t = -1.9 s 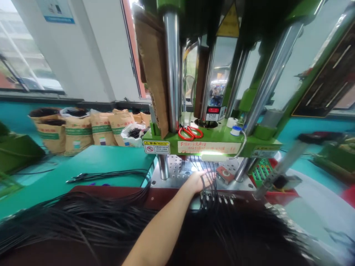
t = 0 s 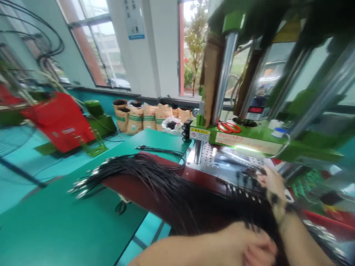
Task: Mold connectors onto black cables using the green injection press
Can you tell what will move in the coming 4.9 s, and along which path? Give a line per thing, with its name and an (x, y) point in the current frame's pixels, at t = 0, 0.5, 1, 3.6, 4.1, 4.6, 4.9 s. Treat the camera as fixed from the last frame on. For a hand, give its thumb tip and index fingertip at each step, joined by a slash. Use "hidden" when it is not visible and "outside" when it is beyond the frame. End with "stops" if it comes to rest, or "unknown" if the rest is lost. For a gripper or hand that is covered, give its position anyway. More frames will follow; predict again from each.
bunch of black cables with connectors: (251, 218) (184, 168) (160, 150) stops
bunch of black cables with connectors: (247, 207) (247, 207) (247, 207) (231, 184) stops
metal connector jig bar: (245, 189) (245, 189) (245, 189) (233, 163) (233, 160) stops

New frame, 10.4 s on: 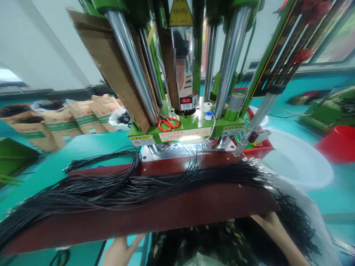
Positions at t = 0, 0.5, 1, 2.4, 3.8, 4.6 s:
bunch of black cables with connectors: hidden hidden (217, 172) (239, 205) (260, 208) (280, 200)
left hand: (142, 231)/(136, 227) (219, 192)/(216, 173) (216, 174)/(216, 173) (225, 212)/(224, 216) (266, 201)/(264, 208) (288, 187)/(290, 193)
right hand: (250, 209)/(251, 205) (255, 209)/(254, 202) (272, 215)/(271, 196) (254, 183)/(245, 181) (268, 189)/(257, 177) (290, 191)/(288, 174)

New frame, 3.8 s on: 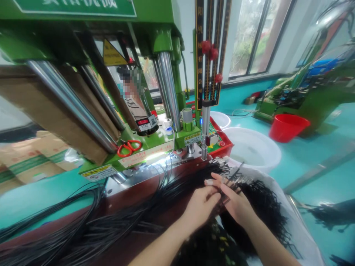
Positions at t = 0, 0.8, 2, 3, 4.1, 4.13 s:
bunch of black cables with connectors: (219, 202) (233, 188) (236, 188) (226, 211) (178, 200) (178, 200)
left hand: (222, 194)/(223, 200) (235, 176)/(239, 180) (238, 180)/(237, 188) (232, 192)/(234, 199) (179, 182)/(181, 188) (180, 183)/(182, 188)
right hand: (221, 183)/(214, 175) (237, 178)/(234, 165) (242, 180)/(243, 182) (220, 184)/(208, 177) (189, 165)/(187, 167) (190, 166)/(188, 168)

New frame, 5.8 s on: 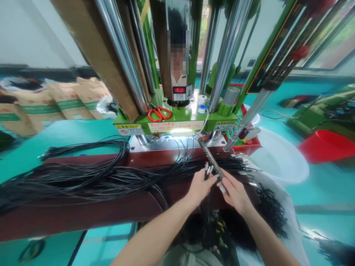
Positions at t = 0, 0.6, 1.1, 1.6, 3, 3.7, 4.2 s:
bunch of black cables with connectors: (207, 189) (204, 190) (203, 190) (202, 191) (204, 193) (202, 193) (197, 198)
metal connector jig bar: (212, 160) (213, 162) (208, 161) (209, 164) (209, 165) (207, 168) (202, 172)
left hand: (218, 175)/(210, 179) (214, 171)/(207, 175) (210, 171)/(205, 176) (207, 166)/(203, 173) (201, 164)/(201, 172) (191, 161)/(194, 174) (191, 164)/(189, 179)
right hand: (222, 177)/(217, 169) (223, 176)/(220, 169) (219, 180)/(216, 170) (221, 178)/(218, 171) (221, 179)/(218, 172) (221, 180)/(216, 174) (220, 188)/(212, 176)

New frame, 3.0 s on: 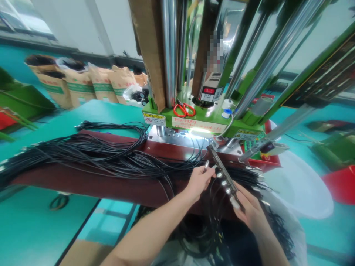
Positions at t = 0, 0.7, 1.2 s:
bunch of black cables with connectors: (213, 198) (211, 198) (206, 202)
metal connector jig bar: (223, 171) (220, 174) (214, 177)
left hand: (216, 168)/(213, 176) (206, 163)/(206, 177) (206, 166)/(201, 180)
right hand: (235, 189)/(231, 181) (234, 190)/(228, 183) (230, 198)/(223, 184)

